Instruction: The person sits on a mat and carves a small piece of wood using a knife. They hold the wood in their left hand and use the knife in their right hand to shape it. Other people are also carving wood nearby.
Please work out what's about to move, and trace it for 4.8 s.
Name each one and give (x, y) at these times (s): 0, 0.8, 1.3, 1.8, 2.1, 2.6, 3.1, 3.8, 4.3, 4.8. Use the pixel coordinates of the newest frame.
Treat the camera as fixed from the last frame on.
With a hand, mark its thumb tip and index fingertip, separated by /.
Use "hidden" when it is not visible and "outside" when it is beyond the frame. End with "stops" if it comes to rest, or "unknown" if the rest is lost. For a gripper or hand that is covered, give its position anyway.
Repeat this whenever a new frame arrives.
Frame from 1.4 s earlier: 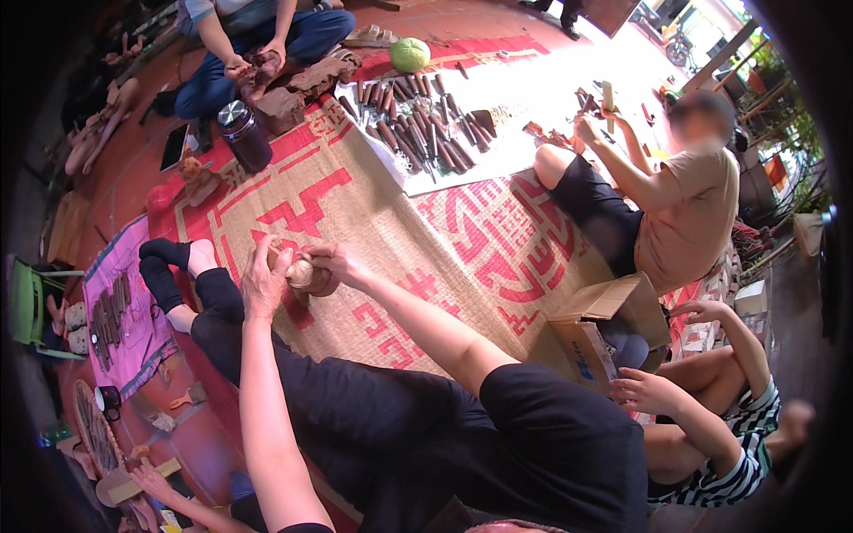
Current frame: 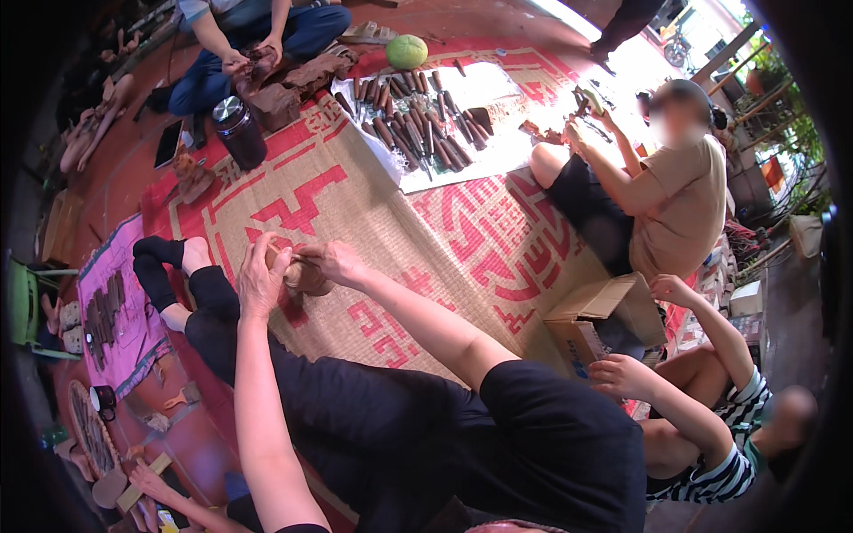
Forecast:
left hand: (291, 249)/(274, 233) (296, 251)/(282, 232) (297, 252)/(284, 233) (277, 242)/(261, 232) (277, 238)/(258, 232) (273, 238)/(254, 235) unknown
right hand: (311, 259)/(302, 252) (322, 257)/(309, 252) (323, 259)/(309, 253) (320, 264)/(309, 242) (319, 261)/(312, 240) (315, 269)/(307, 248) (328, 262)/(318, 248) (325, 265)/(311, 247) (326, 263)/(315, 247) (322, 272)/(310, 255)

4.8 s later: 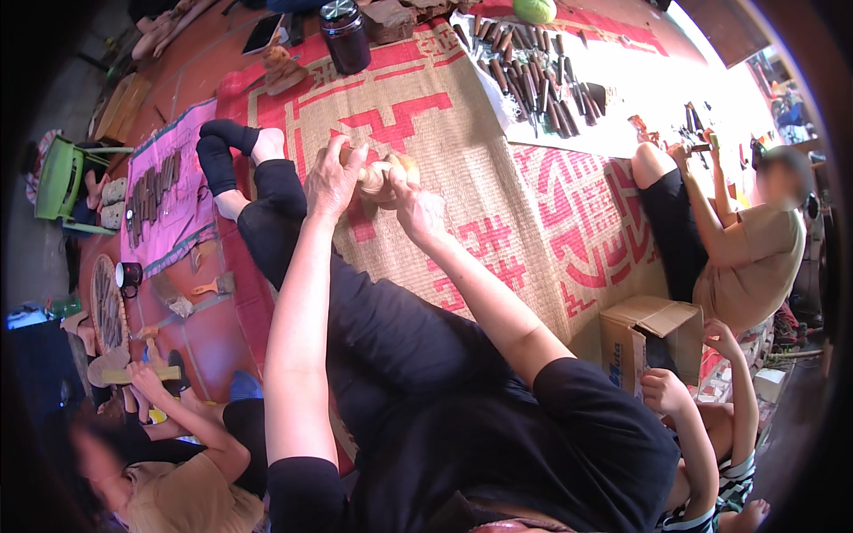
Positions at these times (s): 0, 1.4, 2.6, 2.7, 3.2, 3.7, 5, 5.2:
small carving knife: (396, 180) (394, 177) (393, 179) (374, 187) (401, 175) hidden hidden (405, 191)
left hand: (365, 149)/(345, 138) (365, 150)/(344, 138) (366, 151)/(346, 138) (366, 151)/(346, 139) (366, 148)/(346, 137) (358, 148)/(341, 137) (390, 145)/(365, 132) (389, 145)/(363, 133)
right hand: (402, 192)/(393, 172) (393, 184)/(395, 173) (392, 185)/(392, 171) (378, 195)/(376, 181) (403, 180)/(404, 170) (402, 184)/(403, 171) (404, 183)/(403, 171) (401, 195)/(401, 182)

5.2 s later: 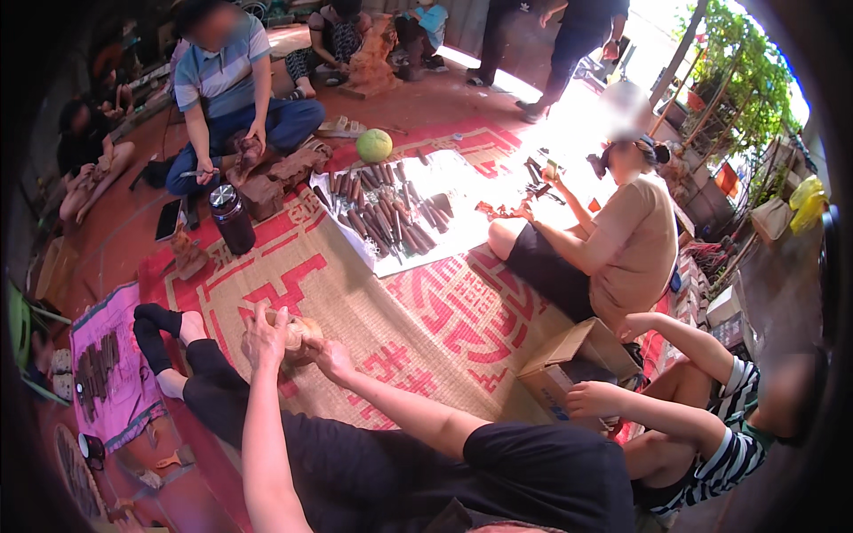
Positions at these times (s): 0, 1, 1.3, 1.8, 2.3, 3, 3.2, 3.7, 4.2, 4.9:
small carving knife: (311, 346) hidden hidden hidden hidden (308, 349) (326, 332) (317, 333) (328, 349) (354, 357)
left hand: (285, 311)/(264, 306) (288, 312)/(264, 306) (294, 314)/(269, 306) (297, 311)/(273, 303) (288, 310)/(263, 306) (288, 310)/(263, 305) (282, 310)/(258, 306) (288, 311)/(264, 305) (297, 316)/(291, 300) (281, 316)/(273, 305)
right hand: (308, 351)/(306, 340) (299, 339)/(303, 333) (306, 337)/(310, 333) (315, 335)/(318, 331) (306, 347)/(311, 343) (303, 345)/(303, 341) (321, 337)/(323, 334) (314, 339)/(313, 334) (331, 352)/(328, 349) (361, 363)/(360, 356)

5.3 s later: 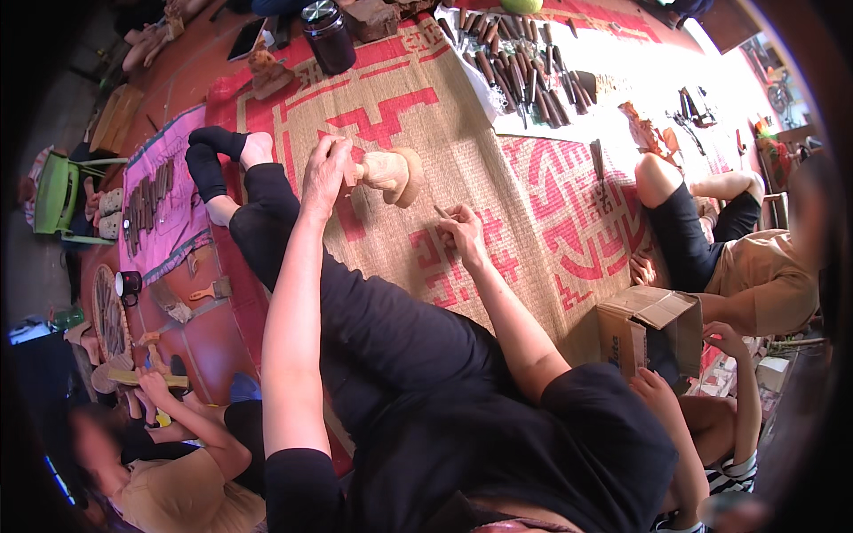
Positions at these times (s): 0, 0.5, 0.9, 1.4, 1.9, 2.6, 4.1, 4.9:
light wooden figurine: (381, 172) (387, 190) (377, 182) (380, 182) (390, 188) stops
small carving knife: (444, 215) (430, 196) (394, 192) (390, 184) (413, 185) (412, 180) (410, 176) (405, 181)
left hand: (351, 145)/(350, 143) (369, 154)/(367, 144) (355, 158)/(363, 151) (362, 158)/(371, 152) (373, 158)/(380, 151) (375, 159)/(383, 153) (373, 159)/(383, 151) (369, 158)/(377, 149)
right hand: (441, 221)/(445, 216) (434, 204)/(435, 199) (394, 200)/(395, 190) (395, 194)/(391, 186) (412, 193)/(409, 183) (413, 190)/(407, 183) (412, 185)/(406, 179) (407, 194)/(401, 185)

